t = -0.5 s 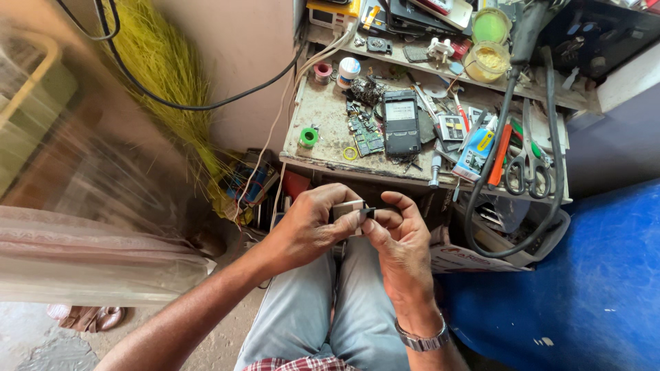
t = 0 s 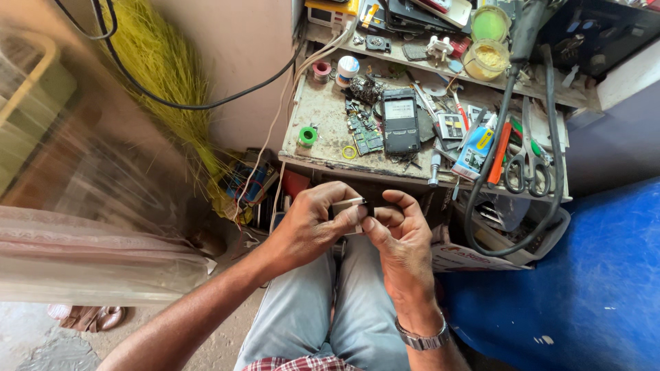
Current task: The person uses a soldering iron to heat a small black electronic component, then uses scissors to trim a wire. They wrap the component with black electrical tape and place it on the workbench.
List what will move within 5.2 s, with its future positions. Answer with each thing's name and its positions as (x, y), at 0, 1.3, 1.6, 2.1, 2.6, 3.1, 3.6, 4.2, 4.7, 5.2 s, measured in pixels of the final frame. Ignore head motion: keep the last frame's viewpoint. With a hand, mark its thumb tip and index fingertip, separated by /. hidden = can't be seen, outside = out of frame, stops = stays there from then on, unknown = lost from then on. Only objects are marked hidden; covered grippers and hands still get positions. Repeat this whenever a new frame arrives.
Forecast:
small flat black component with pale label: (349, 212) (348, 212) (348, 212) (355, 220) (352, 249) (353, 246) (353, 245) (353, 254) (351, 238) (345, 209)
left hand: (363, 210)/(357, 211) (361, 204)/(359, 208) (362, 204)/(357, 209) (349, 229)/(351, 214) (351, 260)/(353, 237) (354, 255)/(355, 236) (356, 255)/(356, 236) (354, 259)/(358, 241) (353, 243)/(353, 226) (358, 215)/(354, 202)
right hand: (369, 221)/(384, 194) (367, 226)/(388, 193) (369, 226)/(389, 193) (367, 239)/(388, 201) (368, 253)/(370, 237) (370, 250)/(371, 235) (369, 256)/(373, 234) (367, 258)/(373, 237) (364, 248)/(366, 229) (372, 222)/(370, 218)

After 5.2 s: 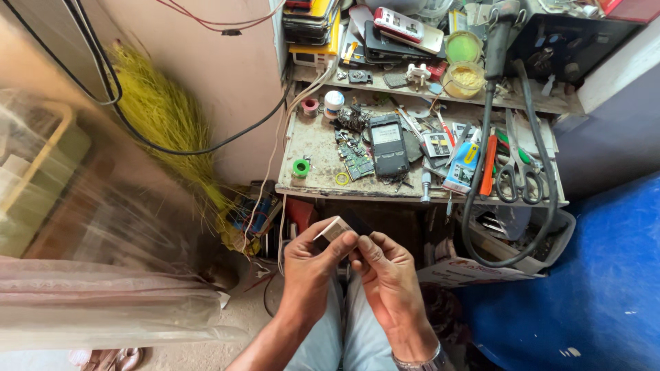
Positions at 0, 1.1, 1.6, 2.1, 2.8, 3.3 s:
small flat black component with pale label: (340, 232) (346, 279) (348, 279) (340, 266) (322, 257) (310, 248)
grey-handled scissors: (516, 162) (516, 162) (516, 162) (516, 162) (522, 162) (522, 188)
left hand: (351, 237)/(348, 224) (361, 280)/(362, 264) (363, 285)/(363, 272) (360, 281)/(347, 282) (336, 270)/(330, 270) (323, 262)/(320, 260)
right hand: (368, 243)/(365, 239) (376, 281)/(375, 266) (380, 280)/(377, 271) (377, 271)/(372, 254) (516, 183)/(536, 172) (505, 240)/(508, 218)

